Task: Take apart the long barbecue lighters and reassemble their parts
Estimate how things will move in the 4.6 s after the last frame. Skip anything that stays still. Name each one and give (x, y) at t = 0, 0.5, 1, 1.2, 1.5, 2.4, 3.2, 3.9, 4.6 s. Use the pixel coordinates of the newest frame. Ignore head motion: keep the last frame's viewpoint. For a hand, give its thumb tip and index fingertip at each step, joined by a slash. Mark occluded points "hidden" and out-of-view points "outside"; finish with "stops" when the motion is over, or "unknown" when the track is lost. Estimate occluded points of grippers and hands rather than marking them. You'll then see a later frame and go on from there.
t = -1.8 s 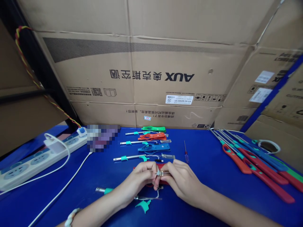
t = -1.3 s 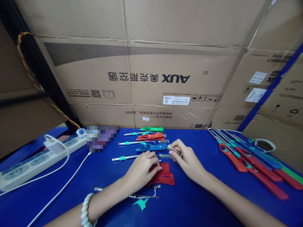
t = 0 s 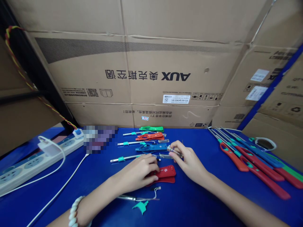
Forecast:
red lighter shell half with white logo: (161, 172) (161, 175) (160, 173) (159, 169) (158, 163) (153, 162) stops
red lighter shell half, hollow inner side: (161, 180) (161, 180) (161, 178) (160, 174) (159, 167) (152, 166) stops
clear plastic fuel tank: (174, 151) (174, 151) (174, 151) (174, 151) (173, 152) (167, 176) (166, 171) (173, 175) (173, 175)
metal nozzle tube with teal collar and wires: (123, 197) (123, 197) (123, 197) (123, 197) (123, 197) (129, 194) (130, 174) (118, 171) (130, 177)
teal plastic trigger: (141, 206) (141, 206) (141, 206) (141, 206) (141, 206) (141, 206) (141, 206) (151, 185) (151, 183)
left hand: (157, 177)/(159, 175) (156, 187)/(158, 180) (157, 181)/(159, 176) (154, 175)/(157, 172) (154, 167)/(158, 165) (122, 193)/(125, 195) (125, 168)/(129, 174) (147, 187)/(147, 184) (122, 176)/(126, 177)
right hand: (170, 152)/(171, 152) (170, 153)/(170, 153) (170, 153)/(171, 153) (170, 153)/(170, 153) (169, 153)/(169, 153) (167, 179)/(167, 175) (168, 171)/(168, 175) (172, 155)/(174, 159) (175, 151)/(176, 155)

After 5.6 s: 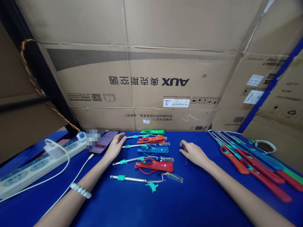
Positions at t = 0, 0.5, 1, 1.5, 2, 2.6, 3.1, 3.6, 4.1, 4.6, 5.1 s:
red lighter shell half with white logo: (155, 165) (155, 165) (155, 165) (155, 165) (155, 165) (155, 165) (155, 165) (155, 165) (155, 166) (160, 155) (160, 159)
clear plastic fuel tank: (176, 177) (176, 177) (176, 177) (176, 177) (176, 177) (176, 177) (176, 177) (176, 177) (176, 178) (176, 178) (180, 185)
metal nozzle tube with teal collar and wires: (129, 179) (129, 179) (129, 179) (129, 179) (129, 179) (129, 179) (129, 179) (129, 179) (129, 179) (126, 179) (127, 187)
left hand: (127, 135)/(126, 134) (125, 133)/(127, 132) (121, 144)/(125, 135) (121, 143)/(125, 136) (122, 143)/(125, 137) (122, 143)/(126, 137) (122, 143)/(126, 137) (134, 142)/(138, 139) (142, 150)/(148, 148) (165, 193)/(173, 176) (168, 219)/(175, 180)
right hand: (182, 149)/(181, 148) (179, 147)/(177, 147) (184, 145)/(179, 144) (183, 146)/(178, 144) (183, 146)/(177, 145) (182, 146)/(177, 144) (182, 146)/(177, 145) (178, 147)/(174, 144) (163, 171)/(163, 165) (169, 160)/(169, 156) (168, 162)/(168, 158)

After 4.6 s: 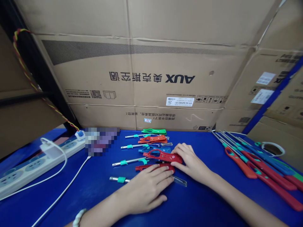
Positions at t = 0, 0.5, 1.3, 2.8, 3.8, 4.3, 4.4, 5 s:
red lighter shell half with white logo: (162, 156) (163, 161) (156, 171) (159, 177) stops
red lighter shell half, hollow inner side: (155, 167) (156, 174) (154, 184) (160, 185) stops
clear plastic fuel tank: (179, 182) (184, 189) (188, 204) (179, 190) (168, 166) (168, 166) (168, 167) (168, 170)
metal nozzle tube with teal collar and wires: (126, 181) (127, 189) (127, 198) (132, 201) stops
left hand: (168, 199)/(177, 180) outside/(180, 185) (165, 214)/(178, 197) (168, 167)/(168, 171) (167, 169)/(161, 170) (165, 169)/(162, 168) (165, 167)/(161, 168) (163, 165)/(161, 167)
right hand: (172, 162)/(172, 157) (172, 165)/(171, 159) (168, 175)/(164, 165) (185, 195)/(187, 192) (168, 174)/(168, 174) stops

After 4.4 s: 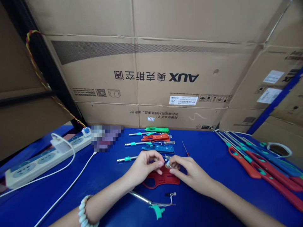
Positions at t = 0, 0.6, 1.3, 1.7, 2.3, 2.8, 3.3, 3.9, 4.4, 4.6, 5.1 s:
clear plastic fuel tank: (170, 164) (170, 167) (171, 170) (170, 165) (176, 157) (175, 158) (177, 182) (177, 184) (176, 186) stops
metal nozzle tube with teal collar and wires: (135, 194) (135, 194) (135, 194) (135, 194) (126, 188) (117, 183) (118, 182) (117, 184) (120, 184) stops
left hand: (168, 163)/(164, 164) (166, 162)/(164, 163) (164, 165)/(163, 171) (165, 163)/(164, 163) (173, 216)/(170, 207) (165, 188)/(165, 191) (162, 186)/(169, 188) (164, 186)/(167, 190) (163, 187)/(167, 192) (162, 187)/(167, 192) (161, 188)/(166, 193)
right hand: (170, 170)/(170, 171) (170, 171)/(170, 172) (170, 171)/(170, 174) (169, 168)/(170, 171) (176, 159)/(176, 160) (175, 162)/(176, 165) (180, 184)/(183, 186) (179, 186)/(182, 186) (179, 189)/(181, 188) stops

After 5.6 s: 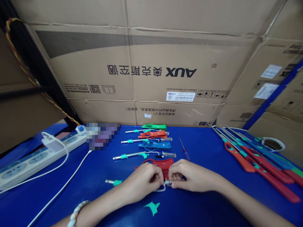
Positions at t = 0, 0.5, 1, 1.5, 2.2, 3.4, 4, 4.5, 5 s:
clear plastic fuel tank: (170, 183) (170, 183) (171, 183) (171, 183) (171, 185) (178, 185) (172, 169) (173, 169) (172, 176)
metal nozzle tube with teal collar and wires: (117, 183) (117, 183) (117, 183) (119, 184) (121, 184) (142, 193) (133, 172) (130, 171) (131, 174)
left hand: (157, 183)/(162, 187) (158, 181)/(161, 186) (160, 182)/(162, 189) (162, 184)/(162, 192) (165, 185)/(164, 193) (143, 192)/(146, 197) (141, 171)/(144, 176) (141, 172)/(141, 176) (140, 173)/(141, 178)
right hand: (173, 186)/(175, 187) (171, 186)/(174, 186) (173, 186)/(175, 187) (173, 187)/(175, 188) (176, 191)/(177, 190) (178, 189)/(177, 188) (172, 171)/(169, 173) (172, 170)/(168, 172) (172, 177)/(169, 177)

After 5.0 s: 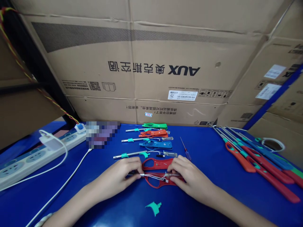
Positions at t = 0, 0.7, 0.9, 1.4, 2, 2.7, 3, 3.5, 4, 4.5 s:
metal nozzle tube with teal collar and wires: (132, 173) (127, 170) (128, 168) (127, 172) (126, 174) (127, 173) (127, 174) (127, 175) (125, 179) (126, 178)
left hand: (142, 173)/(142, 178) (142, 171)/(141, 179) (140, 172)/(141, 179) (142, 172)/(142, 181) (142, 173)/(144, 179) (141, 174)/(144, 180) (143, 177)/(141, 182) (145, 178)/(141, 182) (147, 176)/(146, 180) (147, 176)/(154, 174)
right hand: (174, 176)/(171, 176) (172, 177)/(172, 180) (173, 177)/(173, 180) (174, 176)/(172, 179) (175, 177)/(173, 180) (174, 177)/(172, 179) (174, 176)/(172, 179) (171, 177)/(172, 179) (169, 189)/(165, 192) (168, 194)/(162, 187)

